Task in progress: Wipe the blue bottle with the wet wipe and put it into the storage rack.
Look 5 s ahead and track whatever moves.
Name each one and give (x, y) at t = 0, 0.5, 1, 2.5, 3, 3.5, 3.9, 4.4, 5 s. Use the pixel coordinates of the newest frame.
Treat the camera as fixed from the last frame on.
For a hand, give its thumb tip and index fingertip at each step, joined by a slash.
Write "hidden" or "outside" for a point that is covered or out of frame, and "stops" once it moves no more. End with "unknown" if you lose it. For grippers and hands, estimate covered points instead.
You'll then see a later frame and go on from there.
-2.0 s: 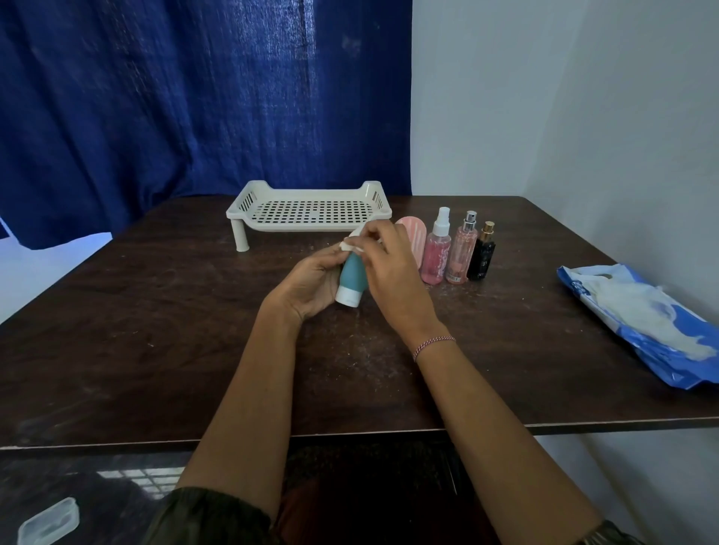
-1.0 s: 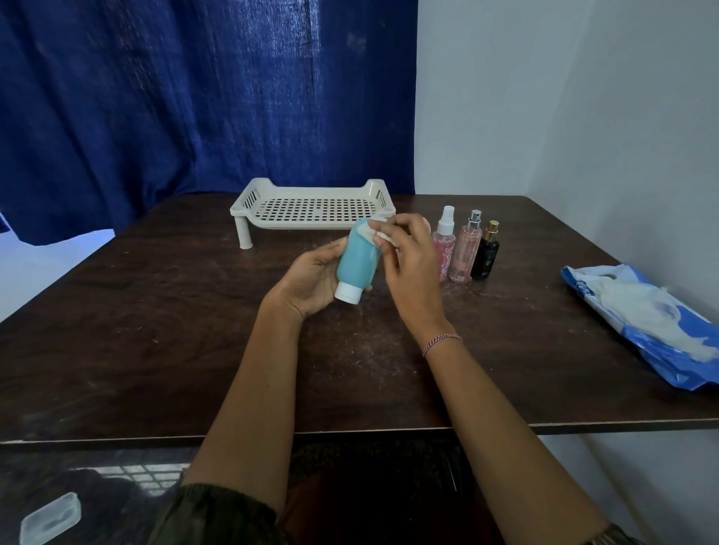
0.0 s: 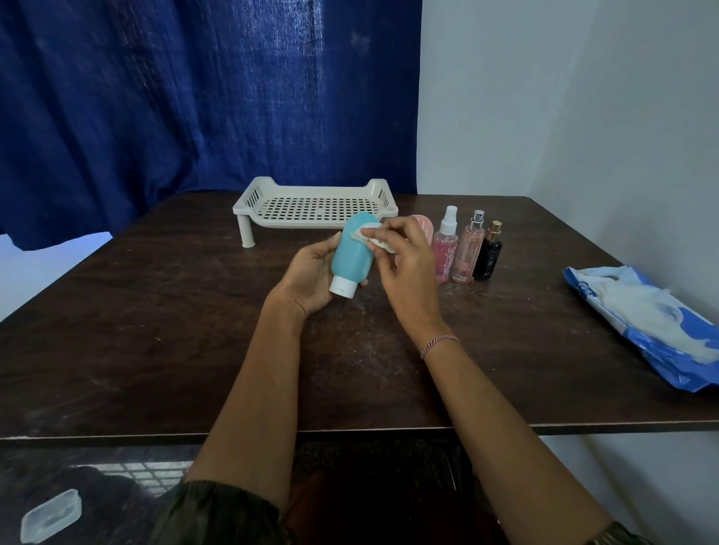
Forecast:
blue squeeze bottle: (354, 254) (334, 236) (357, 258) (365, 270) (345, 241) (325, 235) (326, 233) (331, 234) (315, 232)
white wet wipe: (367, 234) (345, 255) (381, 227) (364, 237) (345, 244) (366, 231) (348, 240) (351, 248) (349, 293)
left hand: (342, 235)/(365, 235) (318, 228)/(346, 224) (345, 241)/(370, 241) (365, 244)/(382, 233) (338, 221)/(351, 211) (316, 220)/(305, 205) (318, 221)/(312, 210) (335, 227)/(319, 196) (327, 228)/(287, 191)
right hand: (378, 244)/(372, 227) (351, 263)/(343, 246) (389, 234)/(387, 217) (378, 239)/(377, 224) (349, 263)/(345, 247) (373, 241)/(374, 223) (360, 254)/(357, 238) (363, 252)/(356, 239) (345, 274)/(353, 263)

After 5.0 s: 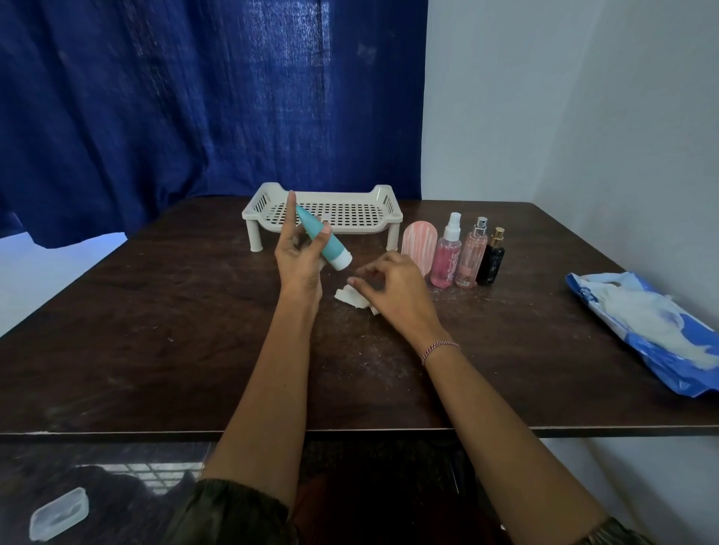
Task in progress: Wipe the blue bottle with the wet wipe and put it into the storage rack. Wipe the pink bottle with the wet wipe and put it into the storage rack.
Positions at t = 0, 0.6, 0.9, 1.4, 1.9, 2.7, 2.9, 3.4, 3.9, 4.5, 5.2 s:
blue squeeze bottle: (322, 237) (315, 215) (297, 184) (271, 195) (268, 194) (265, 183) stops
pink squeeze bottle: (419, 246) (419, 246) (419, 246) (419, 246) (419, 246) (419, 246) (419, 246) (419, 246) (422, 250) (369, 243) (364, 242)
left hand: (334, 233)/(296, 197) (327, 212)/(298, 191) (270, 189)/(263, 167) (249, 198)/(246, 176) (247, 199)/(245, 183) (269, 189)/(255, 167) (284, 185)/(270, 162) (384, 217)/(378, 201) (398, 239)/(402, 226) (353, 234)/(350, 217) (349, 235)/(348, 220)
right hand: (350, 279)/(359, 268) (328, 229)/(333, 215) (302, 195)/(311, 182) (277, 207)/(287, 198) (278, 205)/(285, 195) (295, 193)/(313, 168) (311, 183)/(328, 153) (425, 193)/(420, 183) (444, 232)/(433, 213) (383, 228)/(383, 211) (343, 297)/(355, 287)

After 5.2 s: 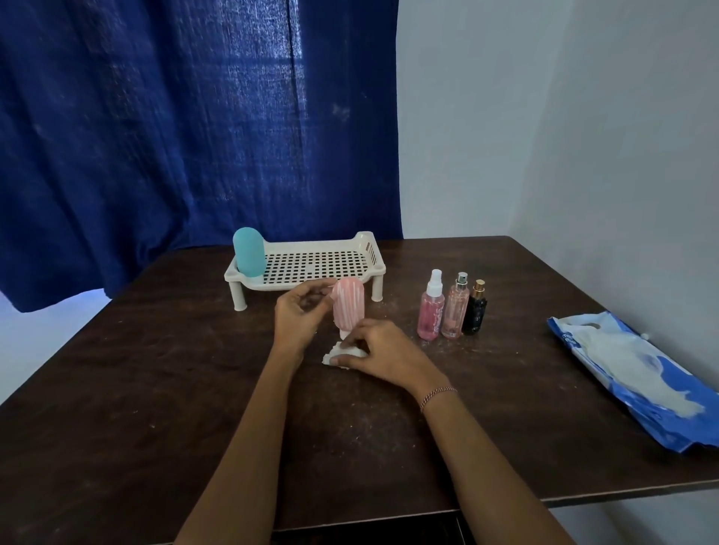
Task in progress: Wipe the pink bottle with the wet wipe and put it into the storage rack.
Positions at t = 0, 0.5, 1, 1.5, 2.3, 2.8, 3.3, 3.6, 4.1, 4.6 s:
white wet wipe: (342, 355) (363, 296) (363, 282) (358, 286) (359, 297) (362, 290) (357, 293) (350, 293) (349, 292) (356, 299)
left hand: (334, 296)/(332, 281) (337, 300)/(337, 282) (340, 292)/(344, 283) (348, 297)/(347, 288) (340, 290)/(355, 279) (345, 294)/(357, 282) (345, 293)/(354, 284) (344, 292)/(352, 282) (341, 290)/(351, 273) (348, 290)/(352, 272)
right hand: (331, 362)/(342, 347) (363, 303)/(365, 290) (366, 287)/(369, 274) (361, 293)/(363, 276) (365, 296)/(361, 283) (362, 294)/(366, 276) (356, 297)/(359, 278) (351, 300)/(354, 285) (351, 303)/(352, 288) (353, 312)/(356, 299)

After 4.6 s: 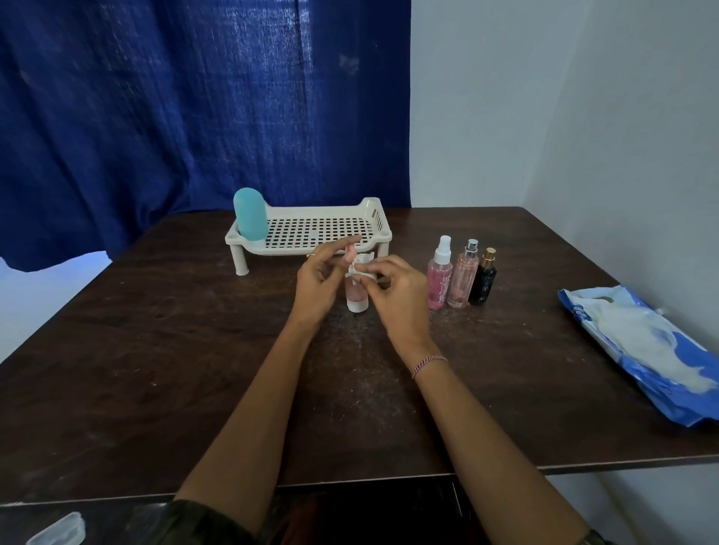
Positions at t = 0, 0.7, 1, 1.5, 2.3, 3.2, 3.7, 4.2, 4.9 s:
white wet wipe: (361, 266) (361, 271) (362, 282) (359, 299) (356, 305) (356, 294) (352, 295) (353, 299) (345, 294)
pink squeeze bottle: (355, 282) (353, 280) (352, 277) (355, 276) (355, 277) (340, 274) stops
left hand: (352, 255)/(357, 237) (351, 255)/(353, 237) (347, 253)/(350, 236) (351, 257)/(355, 240) (348, 254)/(352, 237) (323, 254)/(338, 239) (319, 254)/(337, 240) (319, 254)/(340, 242) (325, 255)/(345, 241)
right hand: (357, 277)/(360, 264) (357, 280)/(358, 268) (354, 288)/(358, 278) (354, 302)/(357, 291) (355, 304)/(355, 295) (358, 303)/(354, 292) (351, 302)/(349, 289) (358, 297)/(359, 282) (348, 297)/(349, 288)

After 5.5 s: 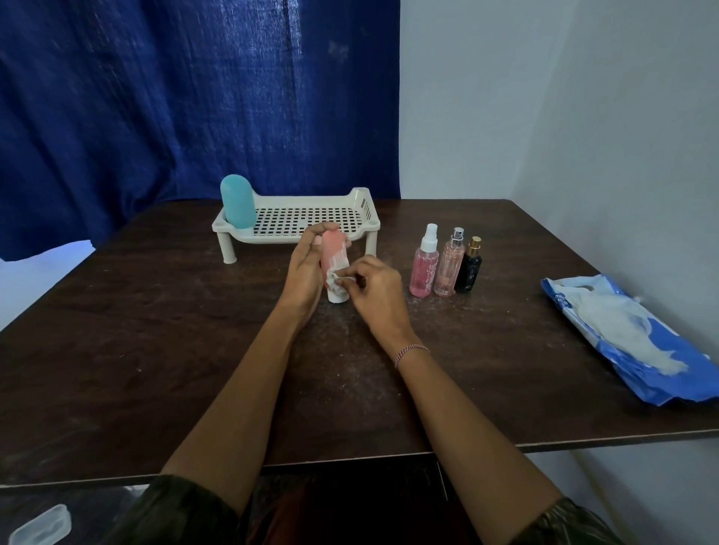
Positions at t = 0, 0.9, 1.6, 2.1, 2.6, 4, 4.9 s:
white wet wipe: (337, 279) (336, 268) (343, 267) (337, 271) (334, 269) (346, 255) (344, 261)
right hand: (344, 279)/(343, 275) (341, 275)/(339, 266) (347, 271)/(348, 260) (340, 276)/(341, 265) (337, 274)/(338, 262) (350, 264)/(353, 251) (351, 269)/(350, 256)

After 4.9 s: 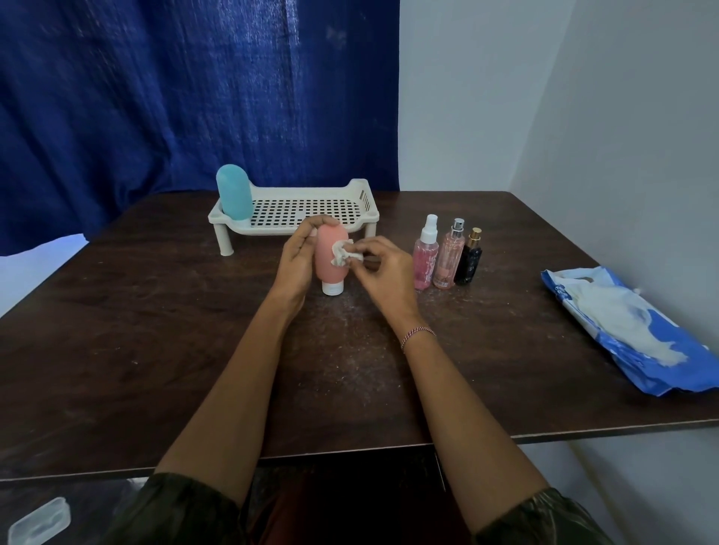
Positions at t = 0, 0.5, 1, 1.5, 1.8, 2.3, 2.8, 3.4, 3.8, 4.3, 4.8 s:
white wet wipe: (343, 253) (341, 263) (334, 266) (332, 267) (339, 264) (340, 263) (337, 263) (346, 255) (343, 258) (350, 250) (364, 234)
pink squeeze bottle: (331, 257) (328, 253) (323, 249) (320, 249) (321, 252) (325, 256) (332, 256) (342, 263) (343, 262) (347, 266) (354, 270)
left hand: (313, 233)/(335, 225) (307, 229)/(308, 214) (330, 236)/(307, 232) (319, 236)/(305, 231) (317, 237)/(313, 237) (314, 240)/(320, 238) (329, 240)/(329, 237) (339, 252)/(344, 237) (344, 253)/(348, 240) (346, 251)/(353, 237) (354, 253)/(362, 237)
right hand: (350, 261)/(349, 247) (346, 269)/(345, 257) (340, 270)/(337, 254) (336, 273)/(336, 257) (343, 271)/(343, 257) (342, 268)/(341, 256) (341, 266)/(340, 254) (347, 259)/(349, 247) (343, 261)/(347, 251) (352, 255)/(355, 243) (370, 241)/(373, 226)

